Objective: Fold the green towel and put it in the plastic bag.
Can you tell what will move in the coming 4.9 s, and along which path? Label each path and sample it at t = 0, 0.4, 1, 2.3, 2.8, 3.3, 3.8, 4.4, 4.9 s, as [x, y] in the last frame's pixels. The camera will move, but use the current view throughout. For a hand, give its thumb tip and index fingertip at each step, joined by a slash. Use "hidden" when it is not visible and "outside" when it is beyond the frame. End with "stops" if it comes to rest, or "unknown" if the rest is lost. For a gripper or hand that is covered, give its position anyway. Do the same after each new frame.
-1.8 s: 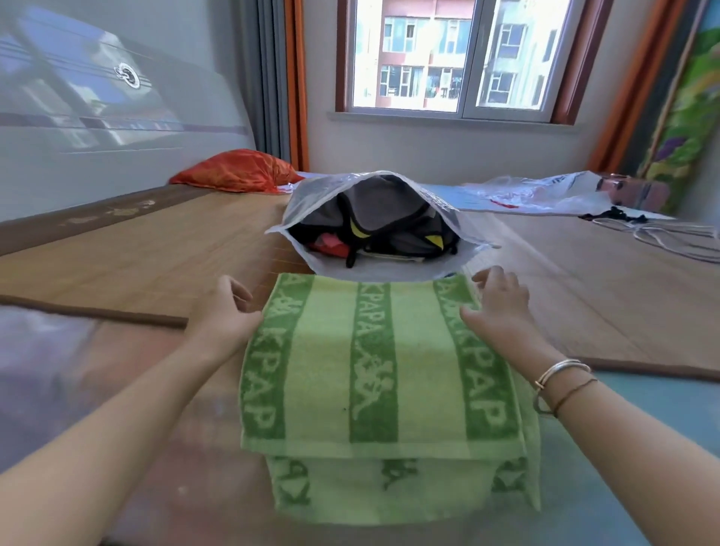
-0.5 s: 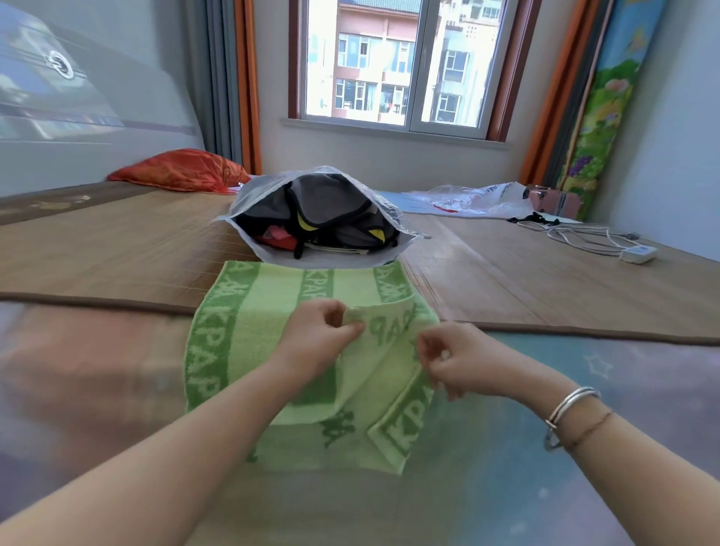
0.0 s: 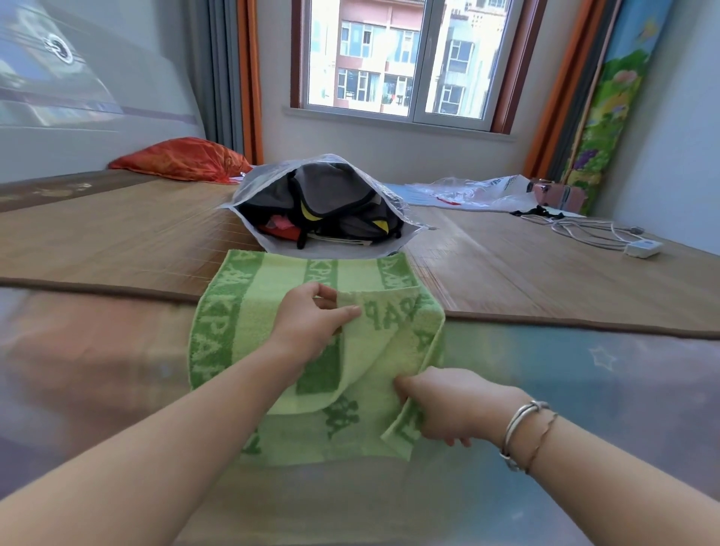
green striped towel: [321, 355] [313, 349] [310, 348] [303, 290] [326, 287] [326, 154] [321, 288] [325, 316] [329, 348]
left hand: [363, 309]/[345, 301] [341, 278]/[346, 278] [375, 291]/[359, 289] [336, 305]/[315, 321] [262, 278]/[254, 300] outside/[138, 9] [209, 202]/[213, 182] [213, 249]/[217, 241] [210, 425]/[208, 411]
right hand: [436, 413]/[412, 409] [383, 306]/[407, 320] [389, 282]/[388, 257] [384, 211]/[389, 209] [419, 201]/[421, 204] outside/[555, 4] [411, 187]/[416, 193] [432, 212]/[431, 227] [440, 352]/[452, 345]

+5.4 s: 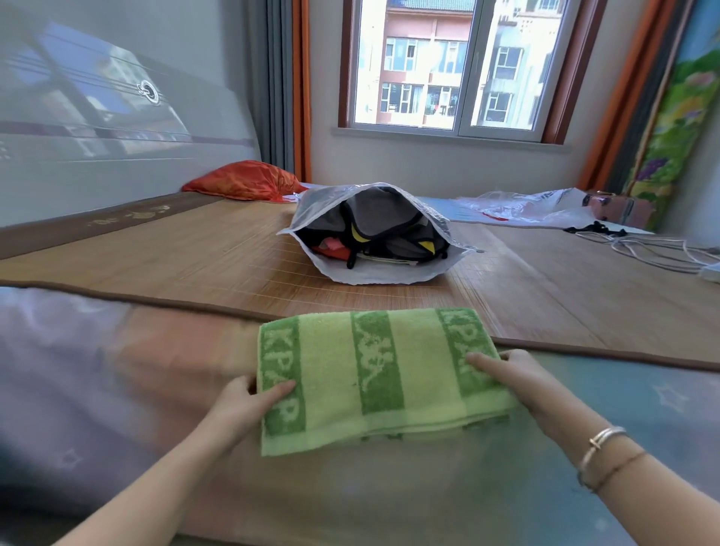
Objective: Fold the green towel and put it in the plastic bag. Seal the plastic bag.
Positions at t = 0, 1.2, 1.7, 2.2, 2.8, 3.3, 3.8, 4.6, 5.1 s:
green striped towel: [380, 375] [376, 205] [380, 210] [368, 212] [376, 202] [393, 255] stops
clear plastic zip bag with dark contents: [375, 232] [375, 232] [374, 236] [375, 230] [373, 233] [369, 225] [370, 249] [371, 250] [358, 254]
left hand: [300, 385]/[283, 385] [357, 233]/[360, 228] [375, 271]/[370, 271] [347, 278]/[358, 281] [362, 252]/[359, 254] [315, 234]/[330, 234] [315, 289]/[308, 290] [369, 263]/[385, 225] [456, 280]/[449, 317]
right hand: [462, 357]/[470, 372] [393, 228]/[401, 220] [398, 230]/[406, 220] [355, 246]/[364, 214] [370, 251]/[370, 224] [404, 206]/[399, 208] [399, 266]/[393, 271] [513, 263]/[511, 279] [470, 284]/[473, 296]

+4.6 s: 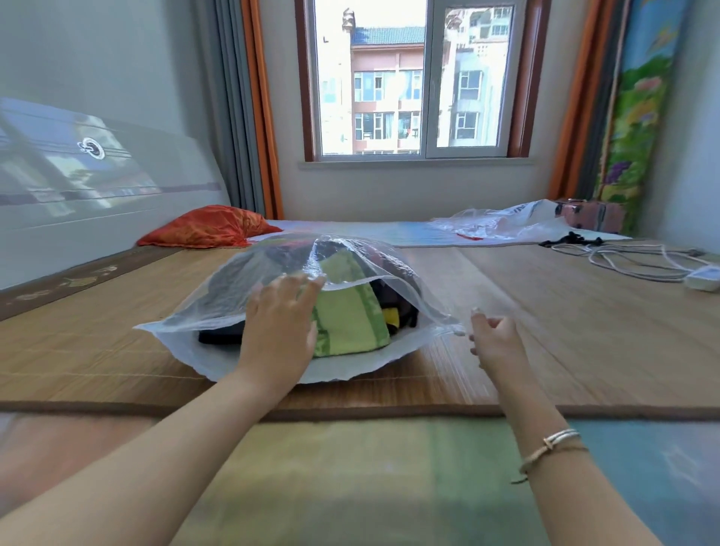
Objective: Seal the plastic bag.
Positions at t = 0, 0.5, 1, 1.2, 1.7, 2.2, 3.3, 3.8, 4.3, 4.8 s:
clear plastic zip bag with dark contents: [315, 306] [295, 316] [287, 326] [283, 322] [283, 322] [293, 315] [325, 321] [342, 319] [342, 316] [288, 312]
left hand: [307, 328]/[321, 281] [404, 344]/[401, 390] [406, 359]/[417, 376] [397, 355]/[404, 367] [362, 355]/[371, 372] [288, 347]/[286, 357] [222, 354]/[233, 369] [161, 371]/[167, 380] [253, 352]/[274, 392] [215, 337]/[222, 334]
right hand: [474, 309]/[477, 325] [428, 339]/[430, 357] [405, 357]/[404, 385] [411, 365]/[423, 379] [365, 344]/[378, 384] [418, 356]/[438, 374] [278, 342]/[281, 389] [278, 369]/[285, 379] [394, 343]/[363, 376] [440, 334]/[404, 323]

